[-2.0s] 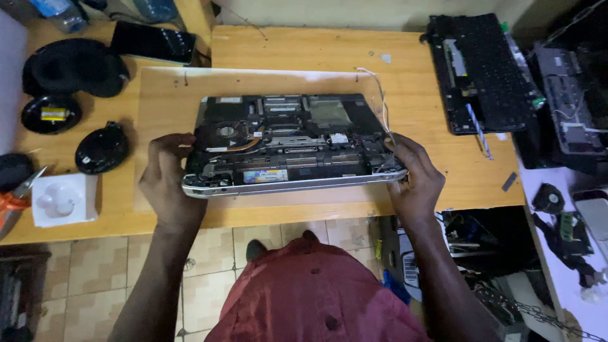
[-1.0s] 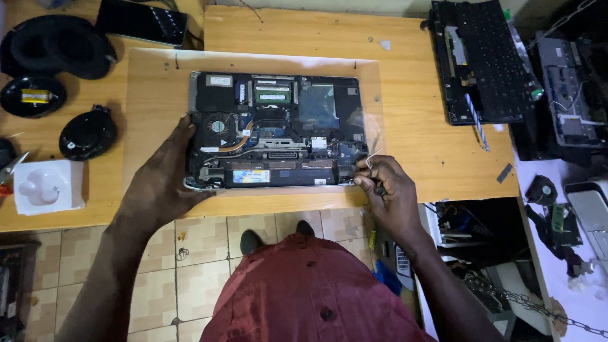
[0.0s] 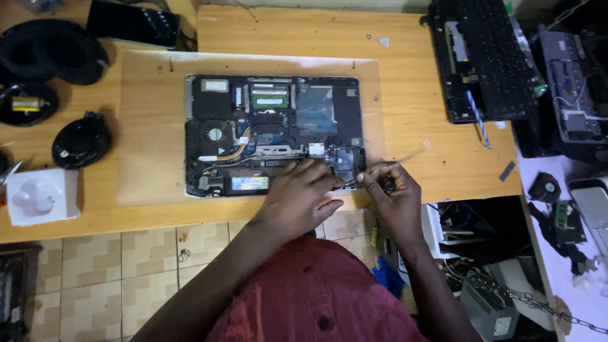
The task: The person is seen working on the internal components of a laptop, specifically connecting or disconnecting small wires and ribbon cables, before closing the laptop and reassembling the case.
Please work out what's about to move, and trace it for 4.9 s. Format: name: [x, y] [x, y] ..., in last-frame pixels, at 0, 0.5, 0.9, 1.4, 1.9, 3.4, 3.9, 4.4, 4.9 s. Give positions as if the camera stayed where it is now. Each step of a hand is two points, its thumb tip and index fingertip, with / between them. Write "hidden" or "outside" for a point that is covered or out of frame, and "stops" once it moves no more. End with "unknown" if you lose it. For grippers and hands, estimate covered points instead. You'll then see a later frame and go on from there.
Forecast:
thin white and grey antenna wires: [391, 164] [411, 177] [396, 161] [340, 147] [337, 156] [332, 157] [331, 159] [331, 156] [337, 149]
left hand: [339, 206]/[337, 186] [340, 192]/[347, 189] [342, 191]/[348, 189] [348, 193]/[348, 183] [329, 167]/[336, 145] [322, 154]/[320, 151] [324, 150]/[320, 144] [325, 169]/[326, 164] [333, 156]/[328, 153]
right hand: [361, 173]/[369, 175] [369, 178]/[369, 182] [373, 171]/[376, 174] [358, 169]/[359, 162] [363, 185]/[352, 168] [347, 161]/[347, 159] [341, 162]/[340, 159] [345, 163]/[342, 156] [350, 160]/[345, 153]

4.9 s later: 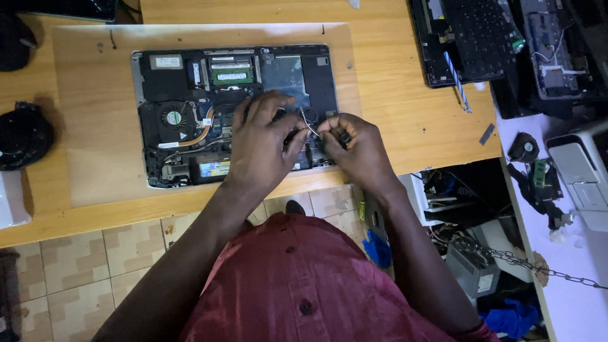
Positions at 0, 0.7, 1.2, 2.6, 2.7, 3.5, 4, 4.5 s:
thin white and grey antenna wires: [309, 125] [309, 128] [303, 135] [299, 135] [298, 134] [282, 125] [302, 112] [348, 97]
left hand: [306, 133]/[300, 130] [298, 134]/[295, 131] [298, 137]/[299, 117] [283, 128]/[284, 120] [285, 125]/[283, 118] [272, 129]/[268, 120] [299, 111]/[297, 111] [292, 130]/[294, 120]
right hand: [324, 136]/[318, 128] [323, 134]/[318, 128] [321, 138]/[315, 134] [317, 144]/[312, 135] [314, 145]/[313, 135] [306, 134]/[312, 137] [314, 137]/[319, 129] [333, 119]/[335, 123]

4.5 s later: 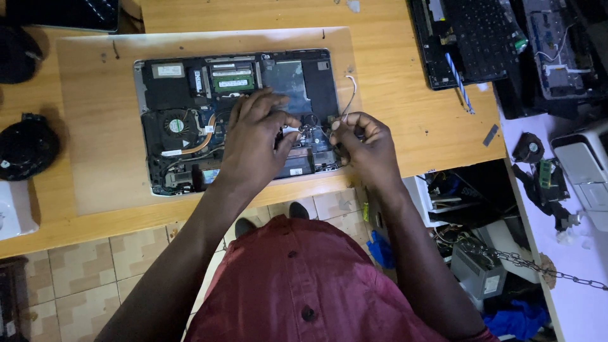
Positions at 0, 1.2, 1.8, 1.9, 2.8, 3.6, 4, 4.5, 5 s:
thin white and grey antenna wires: [349, 103] [316, 104] [320, 104] [321, 103] [321, 103] [317, 105] [318, 105] [314, 107] [306, 116]
left hand: [293, 136]/[295, 126] [309, 125]/[308, 121] [294, 127]/[300, 126] [294, 135]/[305, 132] [297, 150]/[306, 136] [294, 166]/[315, 148] [291, 156]/[304, 142] [289, 156]/[293, 130] [307, 134]/[297, 108]
right hand: [333, 124]/[336, 128] [326, 130]/[322, 127] [325, 135]/[326, 132] [326, 133]/[327, 131] [325, 134]/[327, 130] [323, 135]/[323, 131] [325, 136]/[325, 130] [323, 135]/[322, 130] [317, 141]/[317, 135]

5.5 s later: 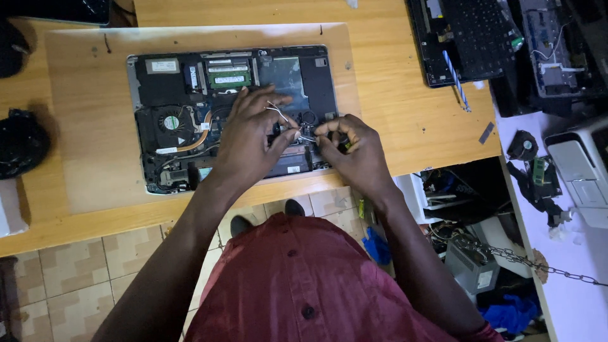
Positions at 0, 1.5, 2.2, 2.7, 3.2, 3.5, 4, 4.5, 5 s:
thin white and grey antenna wires: [293, 127] [284, 130] [284, 130] [292, 120] [289, 123] [299, 121] [301, 118] [296, 118] [292, 125]
left hand: [296, 133]/[295, 129] [290, 142]/[289, 135] [289, 142]/[289, 135] [295, 131]/[291, 127] [293, 138]/[290, 134] [297, 130]/[292, 126] [304, 125]/[294, 122] [292, 119]/[288, 117] [291, 133]/[290, 126]
right hand: [318, 140]/[316, 131] [309, 133]/[313, 132] [312, 133]/[315, 131] [314, 146]/[312, 139] [317, 149]/[309, 143] [319, 151]/[309, 148] [308, 165]/[304, 144] [307, 157]/[302, 143] [295, 167]/[299, 141]

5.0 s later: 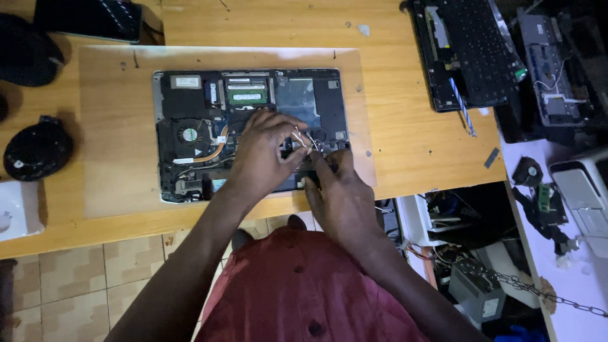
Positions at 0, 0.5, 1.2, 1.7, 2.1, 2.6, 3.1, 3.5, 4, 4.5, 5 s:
thin white and grey antenna wires: [306, 142] [304, 139] [306, 128] [304, 127] [303, 130] [300, 132] [300, 135] [299, 132] stops
left hand: [303, 149]/[304, 143] [303, 148]/[304, 142] [299, 129]/[296, 129] [296, 141]/[297, 124] [288, 133]/[293, 126] [294, 136]/[292, 136] [288, 134]/[291, 131] [285, 133]/[285, 123] [285, 135]/[286, 123] [292, 138]/[292, 132] [292, 136]/[291, 133]
right hand: [307, 182]/[311, 157] [326, 155]/[322, 140] [307, 144]/[311, 126] [313, 123]/[306, 122] [310, 130]/[309, 131] [305, 130]/[302, 131] [304, 130]/[306, 132] [304, 125]/[303, 131] stops

